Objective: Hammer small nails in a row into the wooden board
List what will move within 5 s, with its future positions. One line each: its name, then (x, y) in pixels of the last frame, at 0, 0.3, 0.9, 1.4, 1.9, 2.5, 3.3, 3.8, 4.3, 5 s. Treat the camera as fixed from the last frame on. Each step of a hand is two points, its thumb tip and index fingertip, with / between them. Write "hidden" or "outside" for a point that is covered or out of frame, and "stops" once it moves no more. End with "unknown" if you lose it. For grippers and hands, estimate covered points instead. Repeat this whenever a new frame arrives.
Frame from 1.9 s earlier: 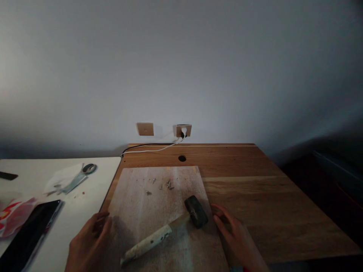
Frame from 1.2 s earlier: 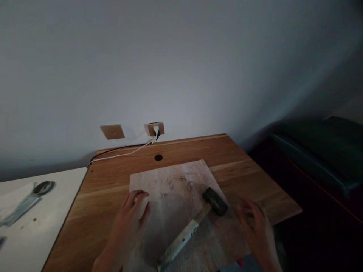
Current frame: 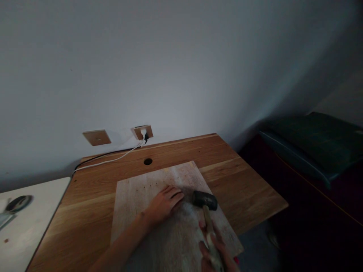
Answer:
mallet with black head and pale handle: (208, 221) (205, 219) (198, 219) (198, 220) (197, 218) (199, 218) (201, 213) (206, 190) (197, 190) (197, 189)
bunch of small nails: (163, 196) (174, 195) stops
left hand: (181, 202)/(185, 196) (167, 208)/(173, 196) (160, 210)/(166, 211) (161, 213)/(167, 213) (181, 175)/(183, 175) (182, 175)/(184, 176) (185, 175)/(188, 176) (184, 176)/(188, 168) (185, 178)/(187, 167) (185, 178)/(187, 165)
right hand: (209, 233)/(202, 223) (199, 224)/(190, 224) (195, 228)/(196, 215) (195, 228)/(195, 216) (197, 229)/(196, 217) (197, 226)/(197, 217) (198, 216)/(196, 220) (200, 191)/(199, 189) (191, 190)/(192, 191) (191, 189)/(190, 190)

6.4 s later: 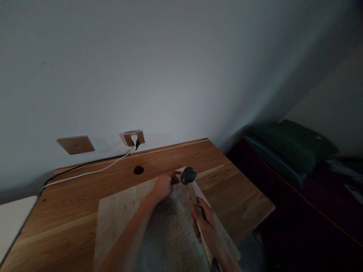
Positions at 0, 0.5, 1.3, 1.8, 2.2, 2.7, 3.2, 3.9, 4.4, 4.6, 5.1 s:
mallet with black head and pale handle: (195, 202) (195, 203) (192, 203) (197, 210) stops
left hand: (177, 186)/(182, 176) (176, 186)/(182, 176) (175, 186)/(182, 178) (174, 189)/(179, 180) (160, 213)/(165, 211) (159, 213)/(165, 212) (170, 188)/(173, 187) (169, 187)/(173, 184) (169, 187)/(172, 185) (169, 186)/(171, 186) (169, 188)/(171, 189)
right hand: (190, 204)/(188, 207) (190, 205)/(188, 208) (188, 207)/(186, 205) (193, 212)/(191, 212) stops

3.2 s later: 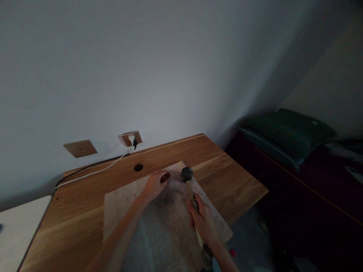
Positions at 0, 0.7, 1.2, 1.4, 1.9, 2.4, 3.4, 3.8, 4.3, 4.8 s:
mallet with black head and pale handle: (192, 199) (192, 198) (192, 198) (192, 197) (192, 198) (192, 198) (177, 192) (185, 192) (188, 199) (190, 202)
left hand: (167, 180)/(170, 179) (167, 179)/(171, 177) (167, 179)/(170, 177) (166, 179)/(169, 179) (167, 181)/(169, 181) (169, 179)/(169, 177) (167, 183)/(167, 171) (167, 180)/(169, 179) (156, 202)/(163, 199) (157, 203)/(165, 203)
right hand: (188, 199)/(187, 200) (187, 198)/(187, 199) (187, 199)/(187, 199) (188, 199)/(188, 199) (187, 199)/(187, 200) (188, 199)/(187, 200) (173, 194)/(176, 200) (179, 193)/(182, 200) (183, 201)/(185, 209) (186, 203)/(187, 211)

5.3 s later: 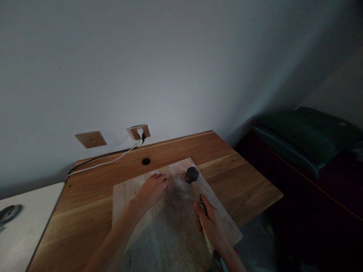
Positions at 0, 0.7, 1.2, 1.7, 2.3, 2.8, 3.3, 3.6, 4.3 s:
mallet with black head and pale handle: (198, 199) (198, 199) (196, 198) (179, 192) (181, 193) (189, 195) (193, 199) stops
left hand: (163, 186)/(168, 186) (168, 177)/(171, 177) (167, 179)/(172, 172) (169, 181)/(169, 168) (169, 179)/(170, 177) (169, 179)/(169, 178) (172, 195)/(173, 192) (167, 193)/(169, 194) (160, 179)/(165, 181)
right hand: (193, 201)/(194, 207) (193, 201)/(194, 207) (192, 200)/(193, 208) (176, 197)/(177, 201) (177, 196)/(178, 202) (184, 197)/(184, 203) (189, 202)/(190, 205) stops

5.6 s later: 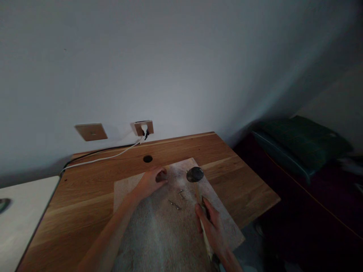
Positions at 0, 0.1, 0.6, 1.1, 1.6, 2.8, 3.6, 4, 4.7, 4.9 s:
mallet with black head and pale handle: (200, 199) (198, 198) (177, 196) (178, 198) (180, 197) (202, 203) (200, 204) stops
left hand: (165, 180)/(165, 176) (165, 180)/(164, 176) (164, 180)/(165, 180) (163, 180)/(165, 181) (163, 180)/(164, 181) (180, 198)/(186, 193) (156, 180)/(156, 181) stops
right hand: (195, 203)/(193, 207) (193, 202)/(191, 207) (172, 200)/(174, 206) (173, 202)/(172, 206) (176, 202)/(174, 205) (199, 204)/(199, 213) (197, 208)/(195, 212) (196, 208)/(193, 206) (196, 208)/(194, 212) (196, 208)/(195, 214)

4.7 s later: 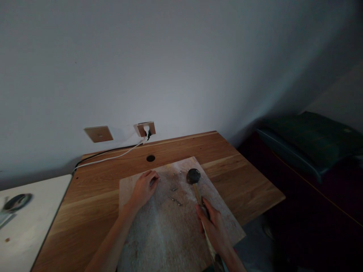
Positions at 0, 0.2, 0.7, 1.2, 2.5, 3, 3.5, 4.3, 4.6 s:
mallet with black head and pale handle: (199, 201) (199, 201) (186, 198) (173, 196) (184, 199) (194, 202) (195, 202) (198, 200) (199, 200)
left hand: (157, 179)/(159, 181) (158, 180)/(159, 181) (156, 181)/(162, 179) (156, 182)/(161, 172) (157, 182)/(161, 173) (170, 192)/(179, 191) (147, 185)/(153, 181) (150, 184)/(154, 184) (150, 183)/(155, 185)
right hand: (196, 204)/(195, 209) (196, 204)/(196, 210) (182, 201)/(182, 207) (168, 200)/(168, 206) (179, 203)/(179, 211) (189, 203)/(189, 209) (187, 208)/(190, 201) (198, 205)/(198, 196) (199, 205)/(198, 197)

